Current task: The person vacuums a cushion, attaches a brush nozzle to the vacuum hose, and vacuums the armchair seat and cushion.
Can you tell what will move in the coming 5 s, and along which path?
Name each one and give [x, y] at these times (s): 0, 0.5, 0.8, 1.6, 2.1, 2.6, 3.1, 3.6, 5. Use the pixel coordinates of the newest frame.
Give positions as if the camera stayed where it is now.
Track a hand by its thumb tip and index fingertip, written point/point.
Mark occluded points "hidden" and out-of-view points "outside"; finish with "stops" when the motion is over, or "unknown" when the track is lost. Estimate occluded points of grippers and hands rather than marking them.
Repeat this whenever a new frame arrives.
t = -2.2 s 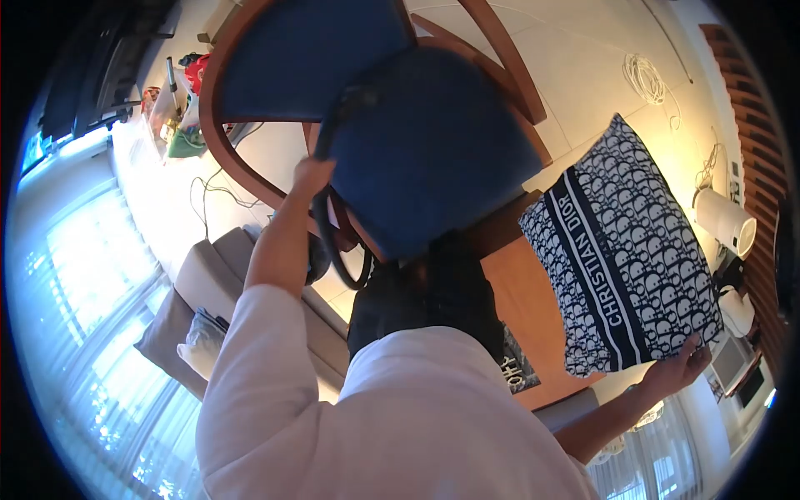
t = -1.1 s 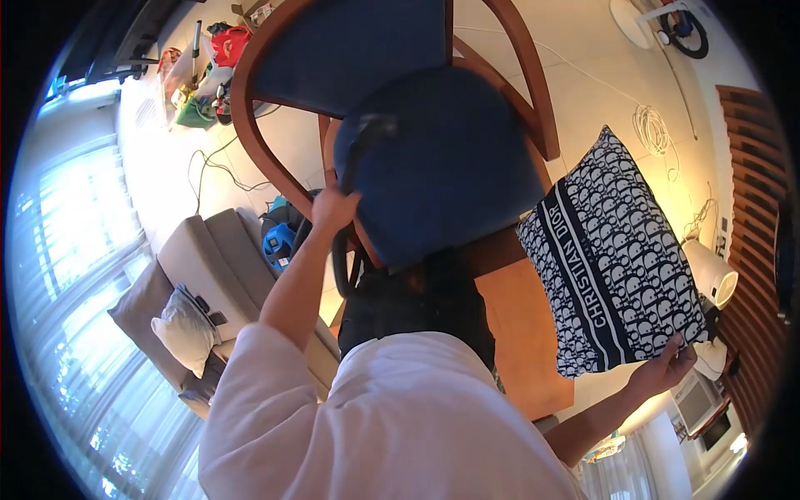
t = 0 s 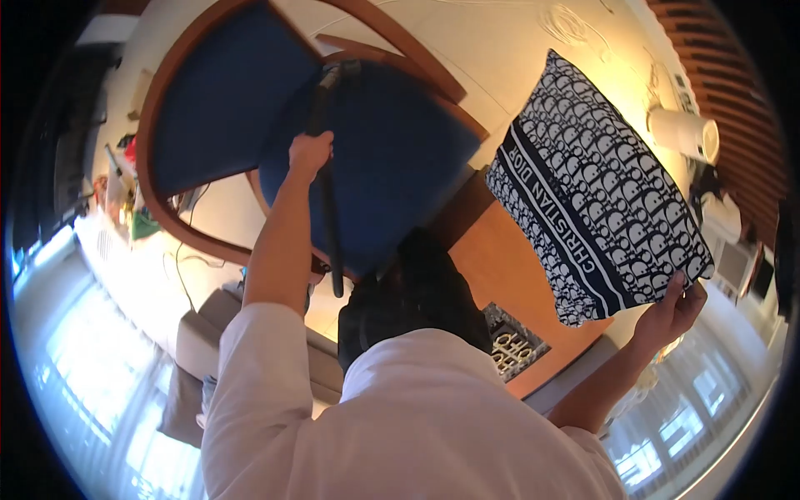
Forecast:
navy and white Christian Dior cushion: [590, 197] [606, 204] [608, 209] [602, 227] [606, 233] [612, 248] [610, 243] [614, 251] [581, 222]
black vacuum hose with brush nozzle: [318, 120] [349, 126] [408, 152] [323, 278] [438, 144] [356, 260] [357, 247] [380, 231] [317, 267]
left hand: [331, 138]/[328, 149] [364, 158]/[354, 163] [408, 181]/[396, 179] [317, 301]/[308, 295] [430, 167]/[412, 161] [349, 281]/[336, 269] [348, 269]/[337, 260] [373, 258]/[358, 252] [303, 283]/[301, 271]

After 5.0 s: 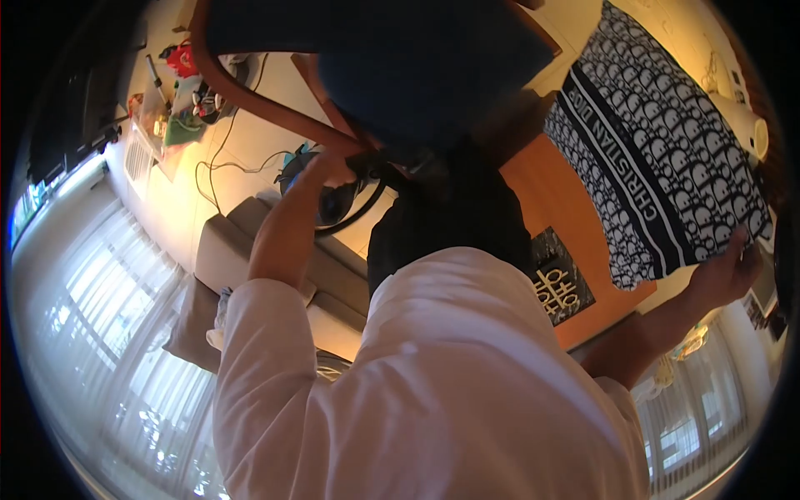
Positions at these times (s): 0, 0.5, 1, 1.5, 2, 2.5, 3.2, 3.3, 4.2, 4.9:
navy and white Christian Dior cushion: [654, 156] [645, 161] [641, 155] [645, 127] [641, 127] [641, 123] [641, 110] [640, 115] [645, 155] [674, 167]
black vacuum hose with brush nozzle: [369, 164] [305, 141] [387, 167] [387, 155] [380, 144] [384, 154] [441, 236] [437, 248] [410, 206] [372, 200]
left hand: [352, 178]/[350, 167] [324, 163]/[325, 169] [398, 189]/[384, 190] [408, 171]/[395, 171] [401, 159]/[391, 159] [409, 164]/[400, 164] [448, 259]/[439, 256] [444, 268]/[435, 264] [403, 234]/[395, 224] [364, 230]/[356, 222]
right hand: [741, 227]/[747, 234] [743, 223]/[748, 226] [739, 238]/[747, 233] [737, 235]/[745, 223] [737, 234]/[746, 224] [739, 232]/[747, 220] [743, 221]/[751, 211] [742, 226]/[750, 214] [740, 230]/[749, 234] [740, 230]/[746, 233]

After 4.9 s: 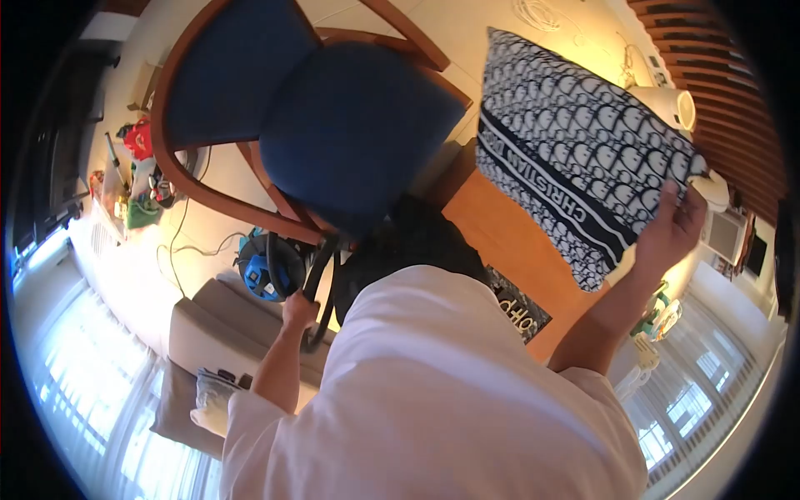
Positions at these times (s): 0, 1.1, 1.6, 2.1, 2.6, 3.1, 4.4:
navy and white Christian Dior cushion: [578, 152] [377, 139] [379, 136] [381, 128] [375, 131] [390, 131] [395, 136]
black vacuum hose with brush nozzle: [316, 271] [251, 275] [415, 137] [339, 119] [275, 168] [307, 199] [421, 89]
left hand: [313, 301]/[305, 294] [282, 330]/[278, 332] [402, 180]/[385, 172] [361, 169]/[339, 172] [300, 203]/[285, 211] [316, 232]/[300, 232] [410, 109]/[396, 103]
right hand: [670, 182]/[678, 181] [441, 214]/[444, 212] [470, 117]/[477, 123] [448, 81]/[459, 83] [409, 170]/[438, 160] [452, 157]/[459, 140] [452, 98]/[450, 99]

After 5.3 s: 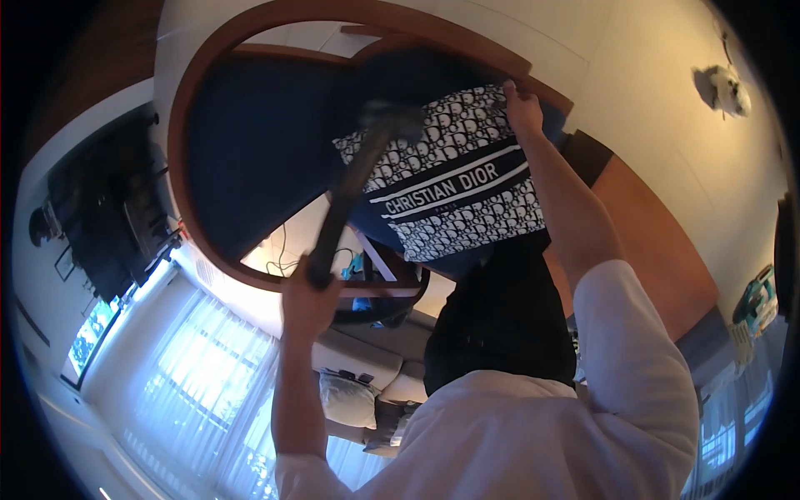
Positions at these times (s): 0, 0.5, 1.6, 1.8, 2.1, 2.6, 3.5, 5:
navy and white Christian Dior cushion: [448, 172] [438, 174] [446, 202] [453, 194] [460, 192] [448, 182] [454, 185] [460, 185]
black vacuum hose with brush nozzle: [340, 210] [295, 257] [448, 270] [418, 272] [398, 294] [375, 288] [381, 308] [408, 309]
left hand: [337, 275]/[323, 262] [299, 292]/[289, 285] [424, 312]/[413, 302] [419, 317]/[408, 310] [396, 341]/[383, 335] [369, 325]/[359, 318] [375, 342]/[364, 334] [403, 337]/[394, 327]
right hand: [511, 93]/[516, 98] [489, 99]/[502, 99] [494, 187]/[499, 173] [469, 204]/[479, 188] [486, 208]/[510, 185] [533, 180]/[538, 176] [550, 201]/[554, 197] [564, 214]/[564, 209]

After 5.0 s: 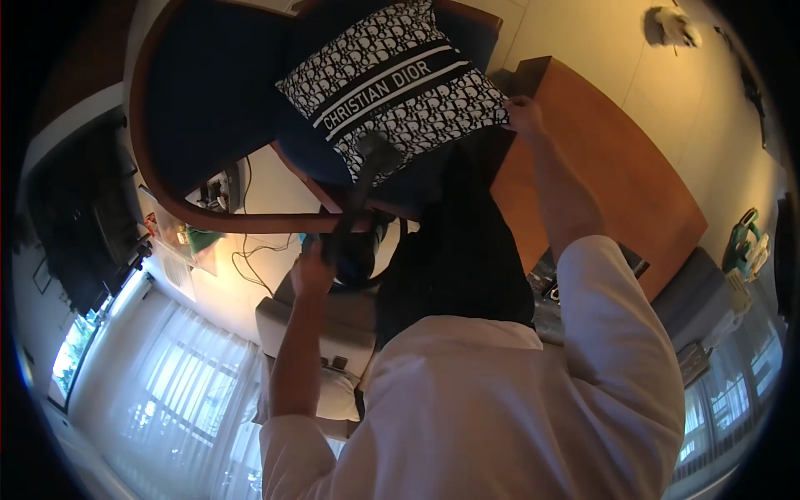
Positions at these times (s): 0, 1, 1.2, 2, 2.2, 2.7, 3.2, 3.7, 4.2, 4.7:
navy and white Christian Dior cushion: [391, 90] [386, 86] [384, 90] [374, 90] stops
black vacuum hose with brush nozzle: [348, 215] [311, 197] [373, 135] [200, 104] [215, 64] [184, 180] [197, 114] [188, 158] [203, 216] [203, 219]
left hand: [345, 249]/[334, 238] [303, 253]/[290, 241] [345, 183]/[336, 167] [215, 116]/[197, 128] [225, 89]/[205, 94] [199, 200]/[187, 206] [210, 135]/[194, 145] [201, 175]/[188, 181] [222, 231]/[215, 242] [223, 229]/[222, 244]
right hand: [502, 101]/[503, 101] [453, 53]/[462, 60] [454, 56]/[465, 59] [436, 40]/[450, 37] [449, 40]/[452, 40] [458, 54]/[463, 56] [461, 60]/[465, 68] stops

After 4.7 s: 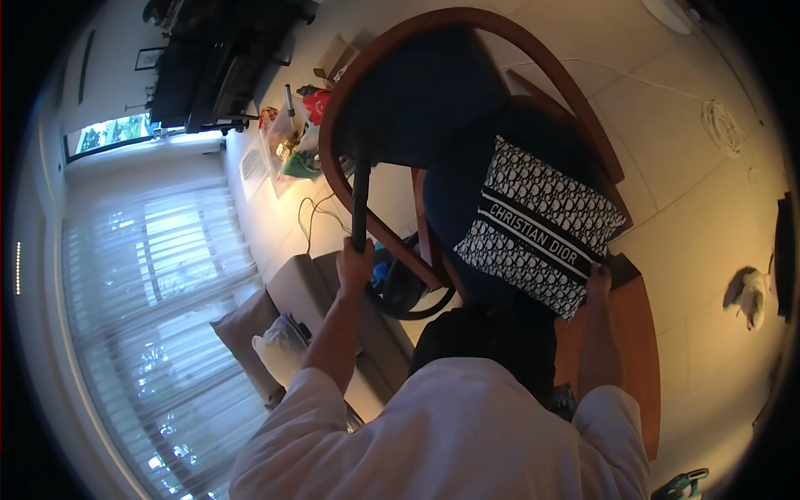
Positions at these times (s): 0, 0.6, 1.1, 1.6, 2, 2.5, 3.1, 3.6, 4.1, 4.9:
black vacuum hose with brush nozzle: [360, 212] [396, 211] [473, 137] [392, 201] [445, 187] [456, 158] [409, 211] [489, 127] [396, 142] [436, 140]
left hand: [371, 238]/[358, 242] [404, 243]/[390, 242] [471, 158]/[455, 149] [400, 224]/[383, 224] [451, 212]/[432, 204] [456, 182]/[442, 171] [419, 238]/[402, 236] [490, 140]/[483, 147] [418, 160]/[415, 169] [440, 156]/[430, 160]

